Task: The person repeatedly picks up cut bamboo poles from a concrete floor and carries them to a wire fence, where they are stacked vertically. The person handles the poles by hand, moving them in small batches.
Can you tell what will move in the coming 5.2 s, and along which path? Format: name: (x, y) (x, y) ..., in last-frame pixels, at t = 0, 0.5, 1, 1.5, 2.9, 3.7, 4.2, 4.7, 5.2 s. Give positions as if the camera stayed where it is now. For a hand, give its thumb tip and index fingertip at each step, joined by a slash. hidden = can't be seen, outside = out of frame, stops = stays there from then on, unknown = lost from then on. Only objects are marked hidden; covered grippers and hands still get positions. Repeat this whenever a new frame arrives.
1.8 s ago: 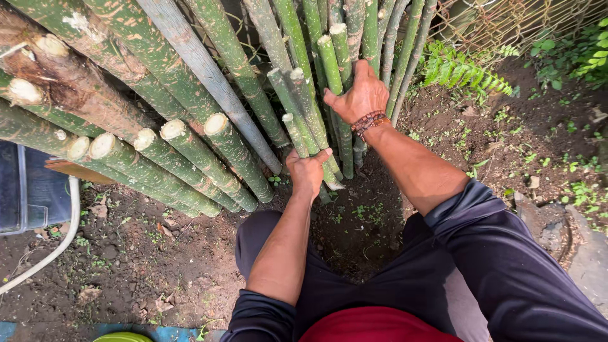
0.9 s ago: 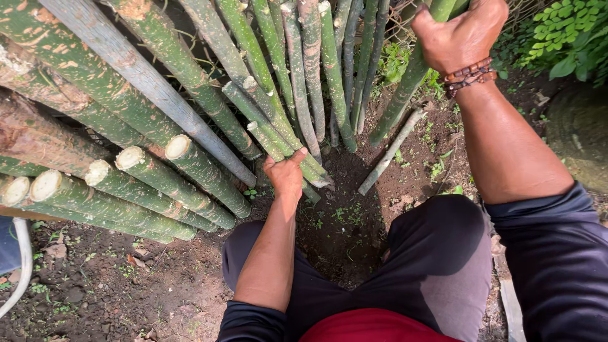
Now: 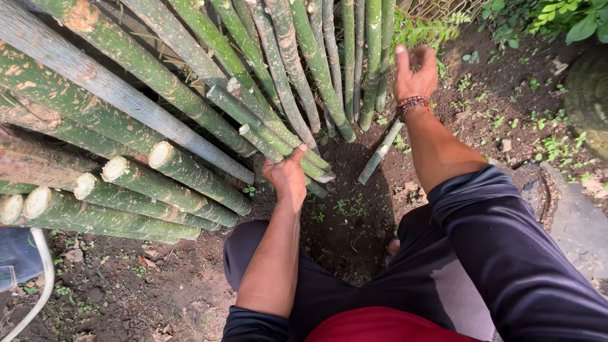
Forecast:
bunch of short green poles: (275, 139) (273, 129) (307, 115) (299, 121) (300, 119) (319, 117) (330, 115) (331, 102) (336, 97)
short grey stick: (382, 150) (392, 139) (361, 111) (352, 88) (346, 82) (350, 85) stops
left hand: (301, 147)/(280, 145) (301, 143)/(290, 136) (329, 134)/(320, 128) (325, 139)/(312, 130) (324, 141)/(314, 132) (334, 126)/(327, 120) (339, 127)/(330, 117) (337, 122)/(317, 110) (336, 128)/(323, 108)
right hand: (396, 53)/(416, 53) (381, 147)/(397, 147) (364, 139)/(370, 129) (360, 119)/(368, 105) (321, 120)/(336, 110) (342, 123)/(351, 121) (341, 133)/(341, 119) (342, 129)/(348, 108) (334, 131)/(342, 127)

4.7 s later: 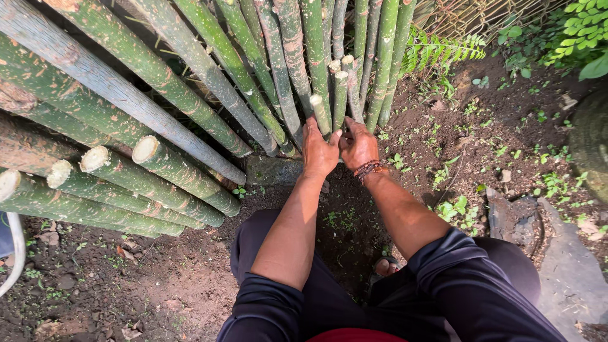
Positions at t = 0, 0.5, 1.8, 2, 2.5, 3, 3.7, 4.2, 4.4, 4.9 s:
bunch of short green poles: (332, 109) (337, 105) (346, 121) (346, 121) (346, 121) (346, 121) hidden hidden hidden hidden
left hand: (335, 132)/(315, 117) (333, 138)/(322, 116) outside/(113, 148) unknown
right hand: (339, 140)/(348, 119) (331, 141)/(339, 138) (201, 175)/(234, 128) (20, 187)/(123, 189) unknown

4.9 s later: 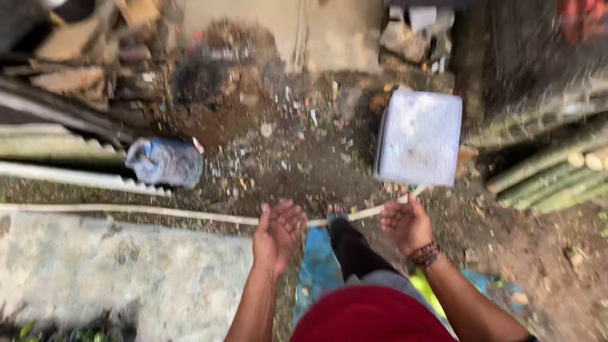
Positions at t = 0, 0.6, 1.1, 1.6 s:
left hand: (264, 203)/(290, 201) outside outside outside
right hand: (413, 189)/(386, 201) outside outside outside

